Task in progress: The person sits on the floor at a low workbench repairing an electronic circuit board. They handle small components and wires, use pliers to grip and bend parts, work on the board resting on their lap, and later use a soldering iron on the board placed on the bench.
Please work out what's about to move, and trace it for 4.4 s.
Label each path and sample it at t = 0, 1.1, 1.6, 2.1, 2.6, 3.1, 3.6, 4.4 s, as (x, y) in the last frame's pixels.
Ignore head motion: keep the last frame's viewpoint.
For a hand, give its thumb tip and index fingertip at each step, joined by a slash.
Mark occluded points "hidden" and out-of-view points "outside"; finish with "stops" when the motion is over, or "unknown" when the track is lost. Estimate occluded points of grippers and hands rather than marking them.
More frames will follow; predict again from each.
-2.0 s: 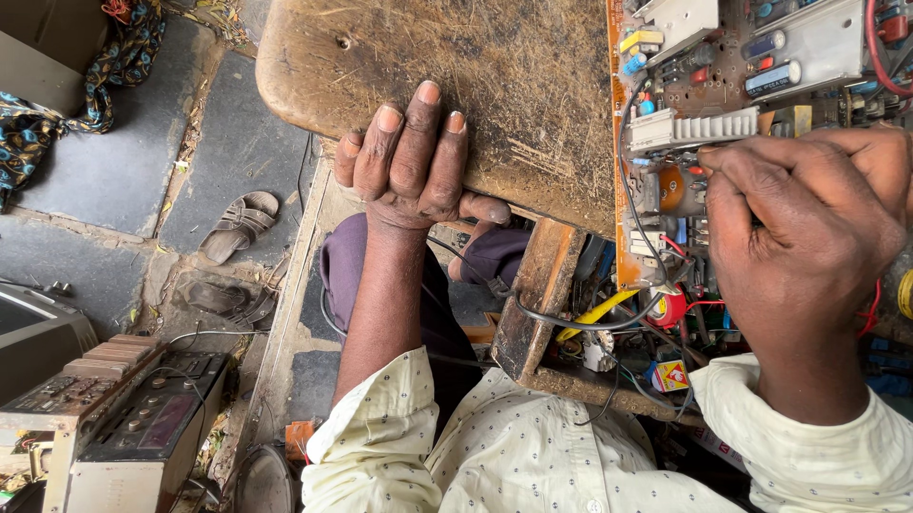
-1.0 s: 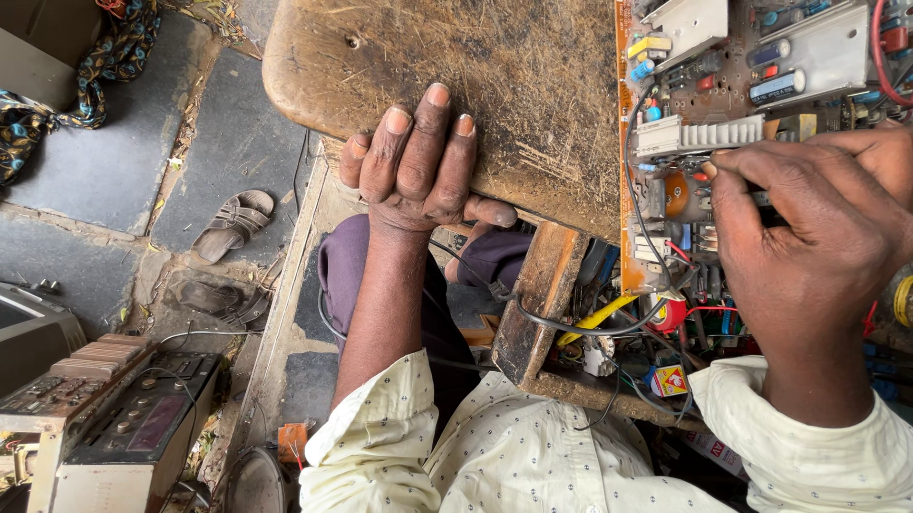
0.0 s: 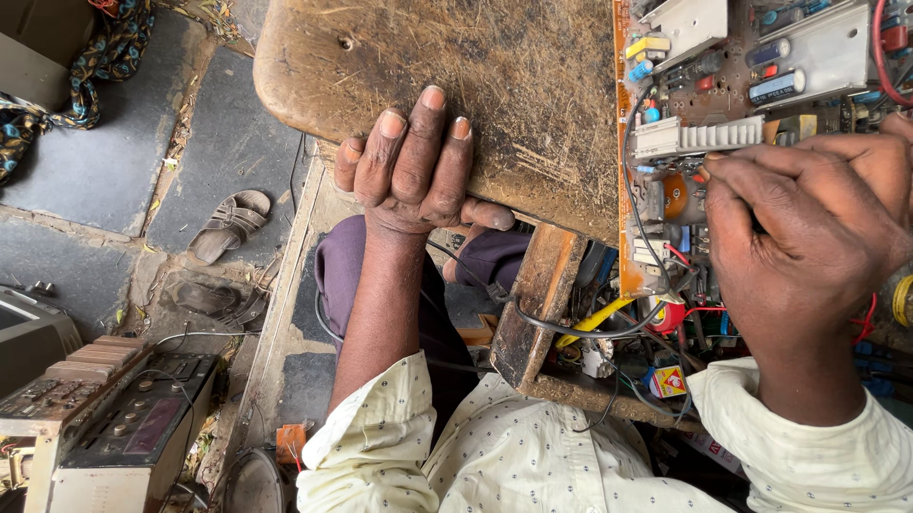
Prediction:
left hand: (518, 225)/(468, 119) (512, 231)/(466, 127) (514, 227)/(468, 122) (513, 229)/(471, 120) (514, 228)/(473, 115) (521, 224)/(476, 110) (529, 230)/(480, 105) (568, 210)/(526, 120)
right hand: (735, 172)/(723, 165) (734, 175)/(723, 173) (726, 182)/(719, 175) (715, 186)/(711, 173) (710, 188)/(711, 178) (729, 180)/(738, 175) (716, 189)/(717, 182) outside

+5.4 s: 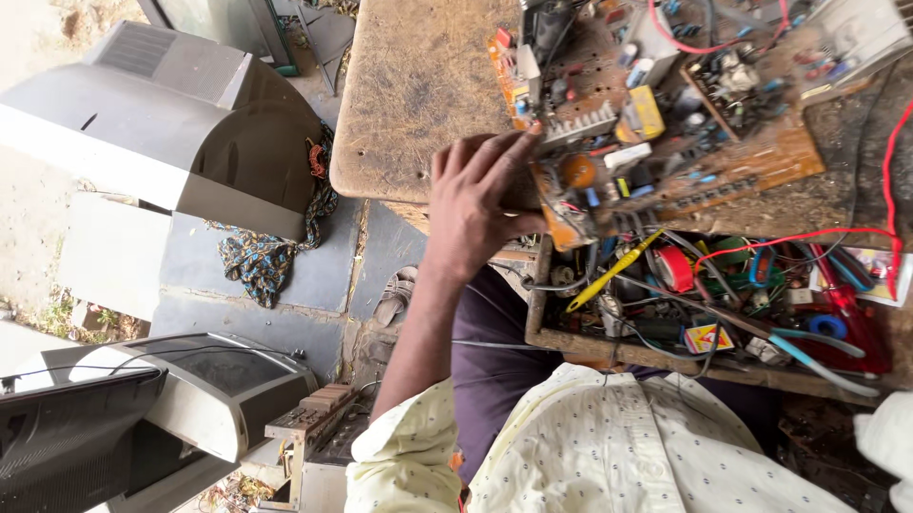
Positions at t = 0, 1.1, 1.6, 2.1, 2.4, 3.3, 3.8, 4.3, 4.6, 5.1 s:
orange circuit board with heat sinks: (656, 83) (674, 102) stops
left hand: (558, 237)/(534, 124) (559, 219)/(553, 144) (561, 217)/(554, 144) (561, 217)/(555, 143) stops
right hand: (860, 155)/(863, 145) (612, 171)/(620, 158) (602, 169)/(618, 149) (615, 172)/(616, 165) (617, 173)/(618, 167) (609, 162)/(625, 169) (601, 171)/(620, 167) (608, 169)/(621, 170) (606, 165)/(623, 169) (604, 176)/(620, 167)

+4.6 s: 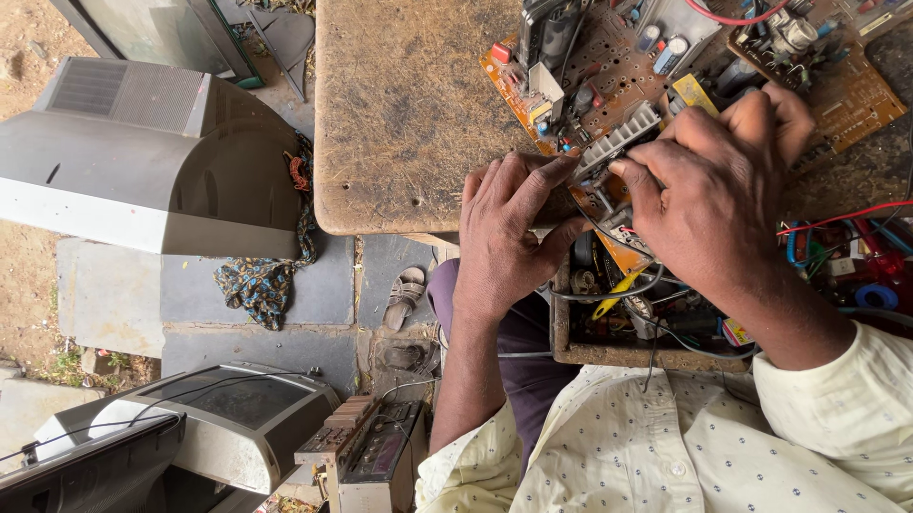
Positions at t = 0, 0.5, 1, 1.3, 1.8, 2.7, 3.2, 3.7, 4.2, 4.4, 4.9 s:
orange circuit board with heat sinks: (689, 77) (690, 78) (683, 78) (679, 74) (669, 65) (659, 62) (651, 62) (649, 64) (640, 62) (640, 63) (652, 63)
left hand: (589, 230)/(574, 157) (590, 231)/(573, 158) (584, 231)/(589, 165) (580, 234)/(596, 165) (580, 239)/(595, 161) (573, 236)/(588, 161) (571, 234)/(582, 158) (572, 237)/(582, 160) (573, 239)/(582, 161) (573, 239)/(583, 161) (574, 237)/(590, 162)
right hand: (626, 169)/(646, 171) (624, 179)/(642, 168) (634, 180)/(647, 169) (628, 171)/(639, 164) (625, 161)/(635, 155) (626, 156)/(623, 143) (630, 160)/(629, 145) (633, 163)/(629, 150) (621, 155)/(609, 142) (620, 153)/(604, 139) (624, 155)/(616, 149)

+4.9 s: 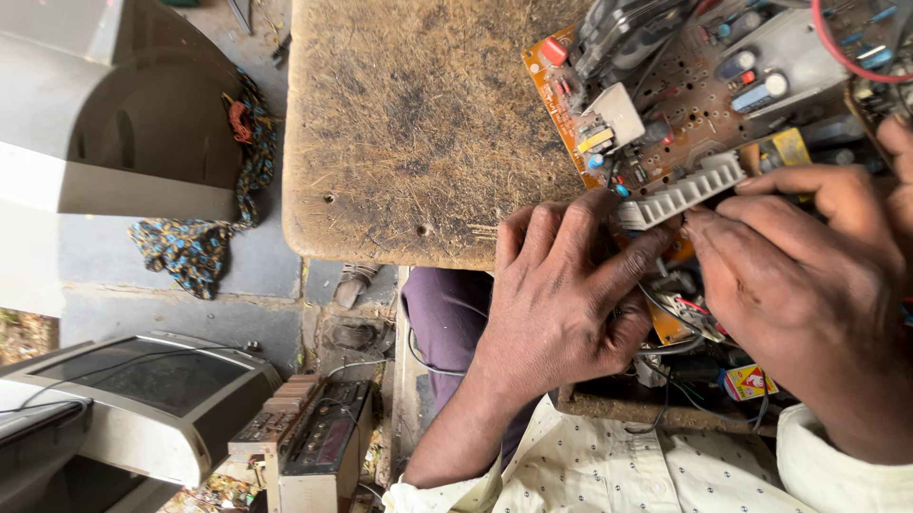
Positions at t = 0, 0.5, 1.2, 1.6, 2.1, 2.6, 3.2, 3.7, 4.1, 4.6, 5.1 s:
orange circuit board with heat sinks: (779, 118) (773, 117) (774, 119) (774, 119) (770, 118) (771, 120) (773, 137) stops
left hand: (626, 308)/(671, 229) (642, 309)/(697, 227) (648, 318)/(651, 246) (649, 324)/(666, 245) (650, 322)/(692, 240) (677, 355)/(691, 250) (689, 361)/(693, 262) (676, 352)/(701, 260) (682, 350)/(704, 256) stops
right hand: (707, 221)/(702, 216) (706, 226)/(718, 226) (718, 233)/(729, 225) (710, 225)/(728, 228) (718, 230)/(730, 222) (718, 239)/(728, 231) (716, 249)/(732, 242) (719, 248)/(730, 239) (722, 250)/(734, 241) (724, 251)/(739, 241) (723, 251)/(732, 234)

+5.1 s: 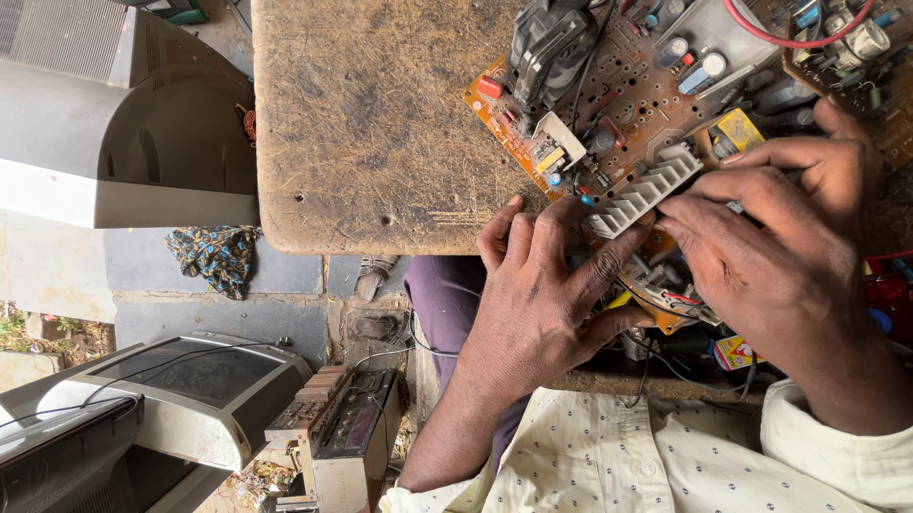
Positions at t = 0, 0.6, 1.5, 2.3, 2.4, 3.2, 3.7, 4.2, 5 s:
long red-handled screwdriver: hidden hidden hidden hidden hidden (888, 282) outside (884, 327) (785, 317)
left hand: (639, 323)/(644, 228) (639, 327)/(635, 234) (626, 330)/(633, 239) (662, 342)/(637, 243) (664, 343)/(639, 242) (676, 347)/(632, 247) (676, 310)/(637, 258) (743, 328)/(649, 258) (749, 324)/(640, 248)
right hand: (667, 220)/(669, 202) (678, 220)/(678, 206) (669, 220)/(678, 215) (737, 276)/(752, 255) (817, 307)/(838, 282) (888, 323)/outside (872, 376)/(899, 364) (871, 425)/(892, 391) (853, 424)/(864, 368)

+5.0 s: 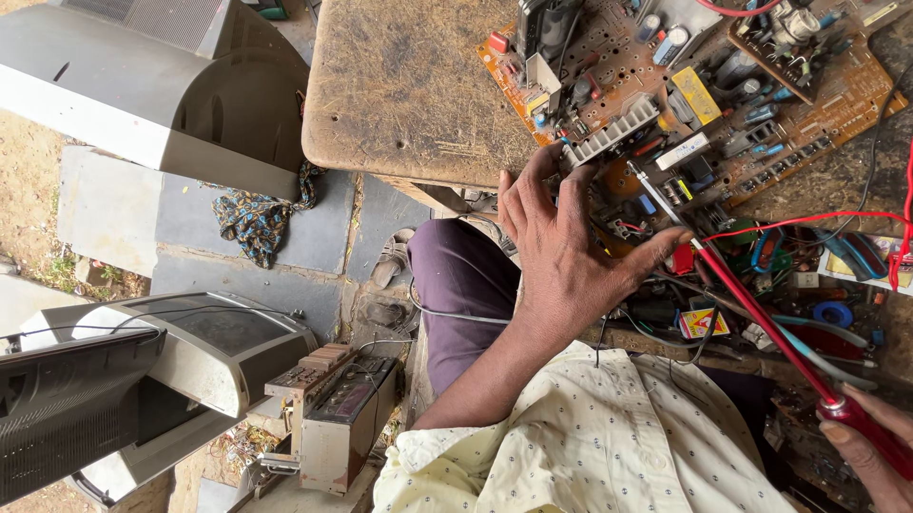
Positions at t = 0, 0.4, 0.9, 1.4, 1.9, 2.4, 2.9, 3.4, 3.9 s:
orange circuit board with heat sinks: (688, 74) (688, 74) (688, 74) (688, 74) (688, 74) (683, 75) (689, 73) (698, 67) (709, 67)
long red-handled screwdriver: (756, 311) (761, 313) (764, 314) (768, 318) (840, 315) (783, 332) (746, 273) hidden hidden
left hand: (677, 240)/(590, 160) (675, 237)/(591, 160) (675, 237)/(591, 162) (625, 210)/(594, 154) (588, 201)/(623, 145) (589, 200)/(618, 149) (569, 223)/(612, 152) (564, 200)/(607, 147) (558, 196)/(605, 146)
right hand: (805, 410)/(827, 368) (812, 404)/(831, 358) (815, 405)/(837, 353) (810, 404)/(838, 343) (818, 411)/(844, 365) (821, 394)/(842, 364) (802, 327)/(826, 301) (665, 200)/(645, 181) (645, 192)/(638, 177)

